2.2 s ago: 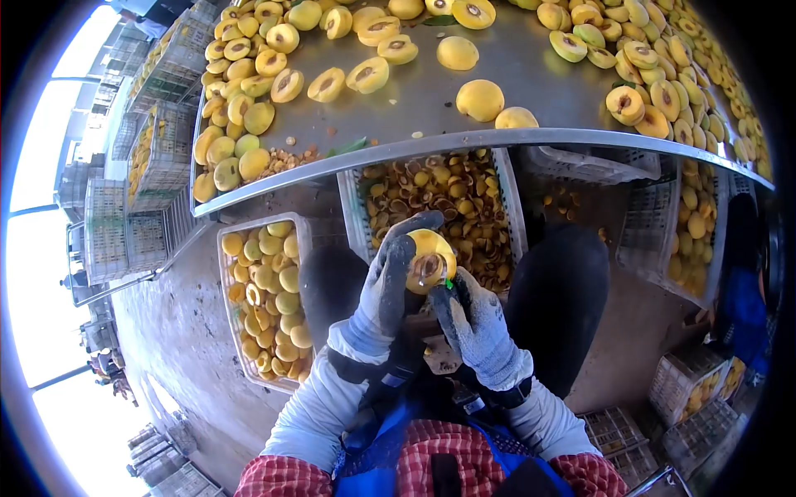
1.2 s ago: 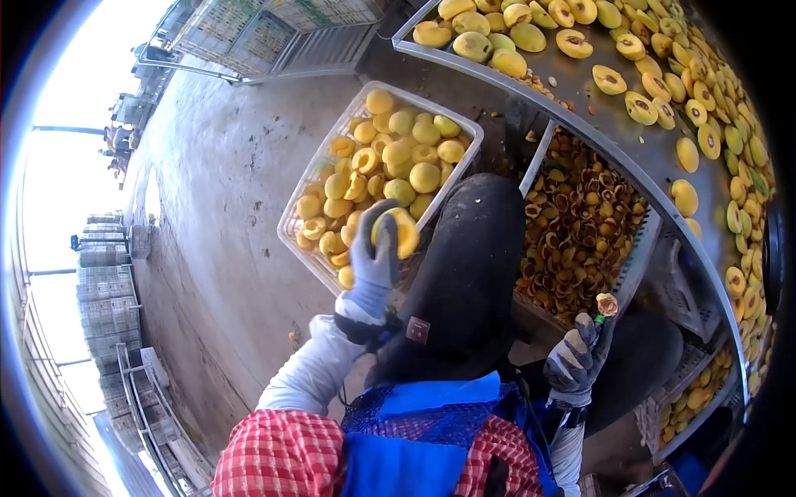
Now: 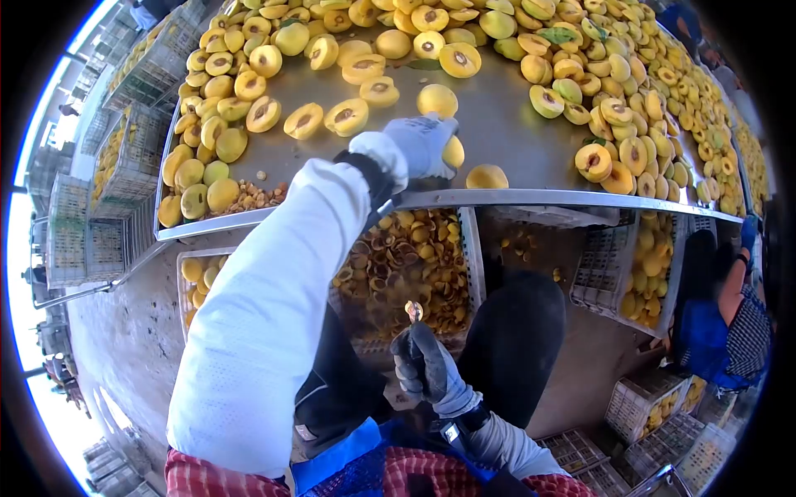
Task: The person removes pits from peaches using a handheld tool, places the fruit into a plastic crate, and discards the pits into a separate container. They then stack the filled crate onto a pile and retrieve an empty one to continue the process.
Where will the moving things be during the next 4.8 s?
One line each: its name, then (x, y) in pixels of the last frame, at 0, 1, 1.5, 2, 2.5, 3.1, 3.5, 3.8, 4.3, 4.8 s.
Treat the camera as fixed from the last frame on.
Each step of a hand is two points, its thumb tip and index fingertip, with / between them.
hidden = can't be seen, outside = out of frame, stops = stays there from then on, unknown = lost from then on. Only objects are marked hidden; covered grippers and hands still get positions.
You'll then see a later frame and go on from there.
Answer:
green-handled pitting tool: (415, 323) (371, 373) (365, 376) (357, 369) (368, 358) (395, 319) (393, 329) (381, 358) (356, 396) (383, 363)
yellow peach half: (450, 152) (360, 358) (277, 383) hidden hidden hidden hidden hidden hidden hidden
yellow peach half: (347, 117) (347, 117) (347, 117) (347, 117) (347, 117) (381, 126) (375, 310) (364, 337) (355, 362) (264, 382)
left hand: (448, 175)/(454, 133) (351, 358)/(362, 336) (255, 388)/(261, 371) (251, 408)/(228, 411) (224, 365)/(205, 360) (384, 135)/(380, 103) (360, 296)/(375, 276) (351, 328)/(357, 307) (354, 361)/(360, 344) (241, 382)/(246, 367)
right hand: (424, 326)/(398, 351) (369, 392)/(365, 401) (383, 364)/(362, 396) (372, 360)/(350, 386) (378, 353)/(362, 378) (404, 326)/(387, 347) (388, 339)/(385, 333) (367, 374)/(367, 362) (366, 382)/(365, 419) (400, 353)/(384, 386)

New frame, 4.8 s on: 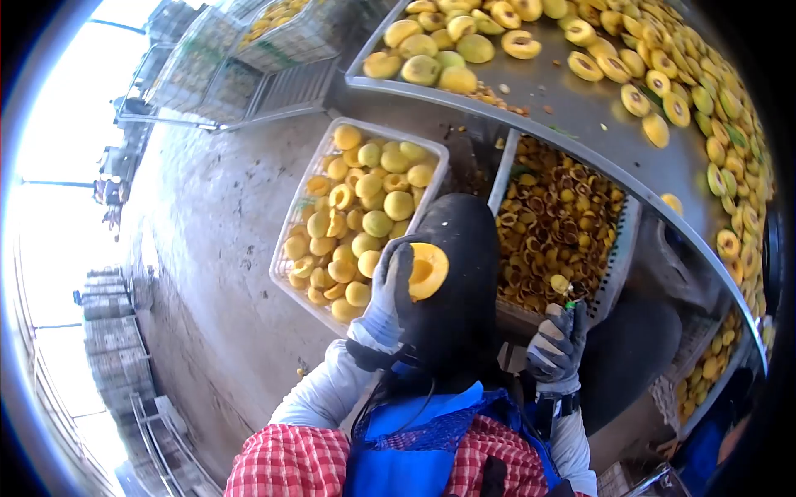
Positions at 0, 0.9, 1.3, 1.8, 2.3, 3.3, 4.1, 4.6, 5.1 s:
green-handled pitting tool: (570, 303) (530, 298) (535, 284) (573, 265) (611, 239) (577, 300) (551, 314) (555, 307) (537, 290)
yellow peach half: (521, 45) (521, 45) (521, 45) (547, 54) (593, 204) (567, 268) (557, 283) (327, 209) hidden
left hand: (408, 254)/(418, 242) (298, 260)/(274, 253) (402, 144)/(387, 121) (554, 68)/(552, 45) (610, 209)/(604, 176) (577, 262)/(573, 238) (562, 273)/(568, 269) (327, 202)/(319, 194) (324, 203)/(308, 190)
right hand: (583, 302)/(567, 324) (541, 296)/(516, 316) (545, 286)/(519, 308) (582, 272)/(554, 291) (598, 246)/(605, 244) (564, 310)/(570, 286) (567, 308)/(553, 340) (573, 305)/(548, 321) (553, 294)/(521, 303)

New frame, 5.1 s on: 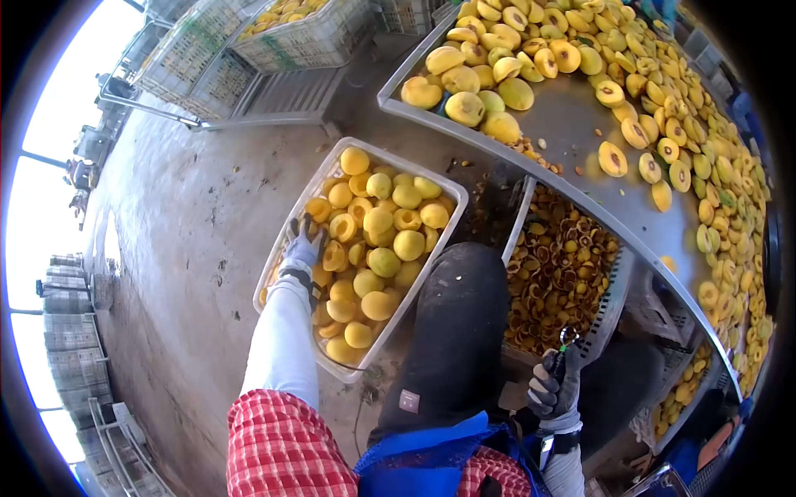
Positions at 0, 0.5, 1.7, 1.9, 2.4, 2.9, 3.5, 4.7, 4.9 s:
green-handled pitting tool: (563, 348) (595, 336) (595, 355) (584, 359) (598, 353) (564, 341) (572, 329) (609, 338) (594, 341)
yellow peach half: (612, 159) (612, 159) (611, 337) (603, 341) (529, 317) hidden hidden hidden hidden
yellow peach half: (515, 94) (515, 94) (515, 94) (515, 94) (515, 94) (515, 94) (515, 94) (610, 311) (604, 319)
left hand: (325, 233)/(306, 214) (628, 168)/(613, 132) (610, 321)/(607, 307) (603, 325)/(601, 311) (517, 297)/(515, 290) (364, 202)/(341, 174) (513, 118)/(501, 97) (625, 308)/(620, 286) (619, 317)/(615, 302)
right hand: (575, 350)/(551, 361) (604, 340)/(582, 357) (590, 365)/(590, 358) (584, 370)/(578, 363) (606, 353)/(596, 373) (575, 342)/(553, 354) (580, 334)/(558, 350) (605, 349)/(605, 330) (594, 354)/(583, 347)

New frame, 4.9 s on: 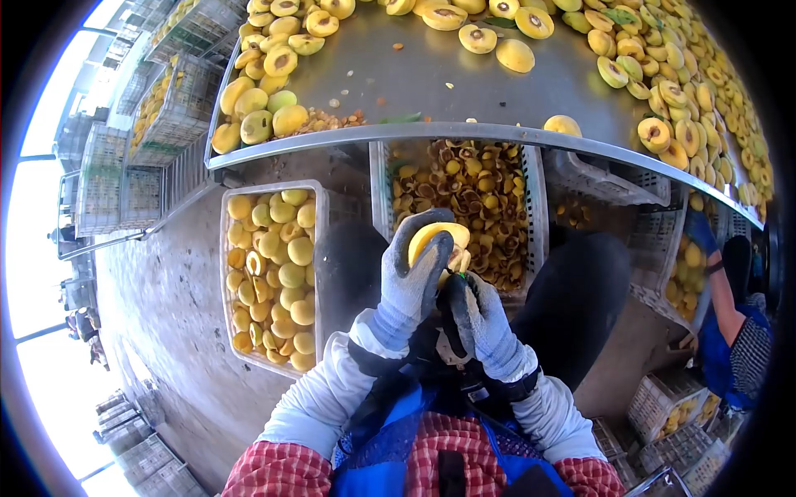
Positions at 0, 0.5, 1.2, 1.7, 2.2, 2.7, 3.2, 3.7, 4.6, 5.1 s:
green-handled pitting tool: (451, 273) (447, 286) (440, 307) (435, 274) (419, 273) (476, 274) (476, 310) hidden hidden hidden
white plastic crate of pitted peaches: (274, 276) (274, 276) (274, 276) (274, 276) (274, 276) (274, 276) (291, 274) stops
yellow peach half: (439, 246) (440, 262) (438, 276) (277, 250) hidden hidden hidden hidden hidden hidden
left hand: (447, 238)/(442, 220) (453, 258)/(443, 236) (427, 258)/(455, 246) (271, 246)/(261, 231) (267, 240)/(249, 229) (312, 223)/(293, 199) (263, 357)/(268, 356) (267, 357)/(281, 353) (249, 341)/(237, 344) (257, 252)/(244, 242)
right hand: (453, 289)/(445, 284) (464, 289)/(441, 316) (458, 293)/(445, 333) (454, 265)/(432, 290) (434, 266)/(414, 295) (489, 272)/(465, 298) (481, 291)/(470, 312) (432, 318)/(434, 339) (444, 314)/(443, 333) (456, 302)/(447, 322)

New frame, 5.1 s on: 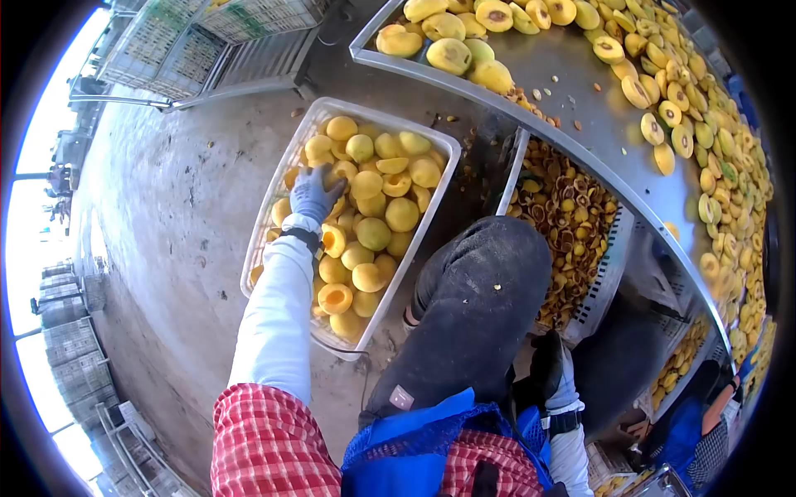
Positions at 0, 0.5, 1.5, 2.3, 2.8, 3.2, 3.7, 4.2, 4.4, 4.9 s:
green-handled pitting tool: hidden hidden hidden hidden hidden hidden hidden (559, 306) (566, 306) (616, 299)
yellow peach half: (664, 158) (664, 158) (664, 158) (664, 158) (664, 158) (664, 158) (664, 158) (664, 158) (664, 158) (677, 173)
left hand: (344, 184)/(330, 164) (386, 243)/(380, 221) (358, 271)/(332, 244) (310, 269)/(278, 248) (328, 284)/(317, 265) (363, 317)/(359, 302) (348, 290)/(336, 277) (417, 194)/(395, 168) (678, 181)/(680, 149) (690, 192)/(682, 171)
right hand: (557, 331)/(538, 345) (550, 326)/(532, 342) (554, 325)/(536, 338) (547, 320)/(528, 331) (543, 316)/(524, 326) (542, 319)/(524, 328) (542, 320)/(522, 332) (562, 315)/(542, 325) (570, 313)/(550, 321) (618, 309)/(603, 306)

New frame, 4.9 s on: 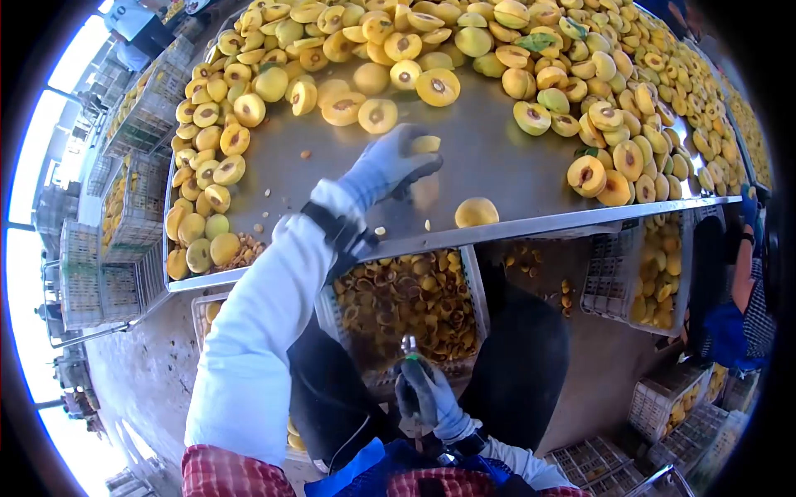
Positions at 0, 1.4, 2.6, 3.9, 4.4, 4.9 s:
green-handled pitting tool: (410, 354) (371, 405) (410, 364) (364, 424) (370, 426) (363, 435)
yellow peach half: (424, 147) (263, 429) hidden hidden hidden hidden
yellow peach half: (476, 212) (476, 212) (476, 211) (369, 385) (375, 388) (373, 395)
left hand: (431, 164)/(422, 142) (247, 434)/(241, 425) (459, 238)/(438, 204) (331, 410)/(346, 390) (324, 417)/(340, 395) (316, 426)/(326, 405)
right hand: (411, 366)/(397, 369) (387, 394)/(360, 418) (415, 370)/(402, 388) (360, 436)/(367, 423) (364, 438)/(368, 421) (354, 443)/(355, 427)

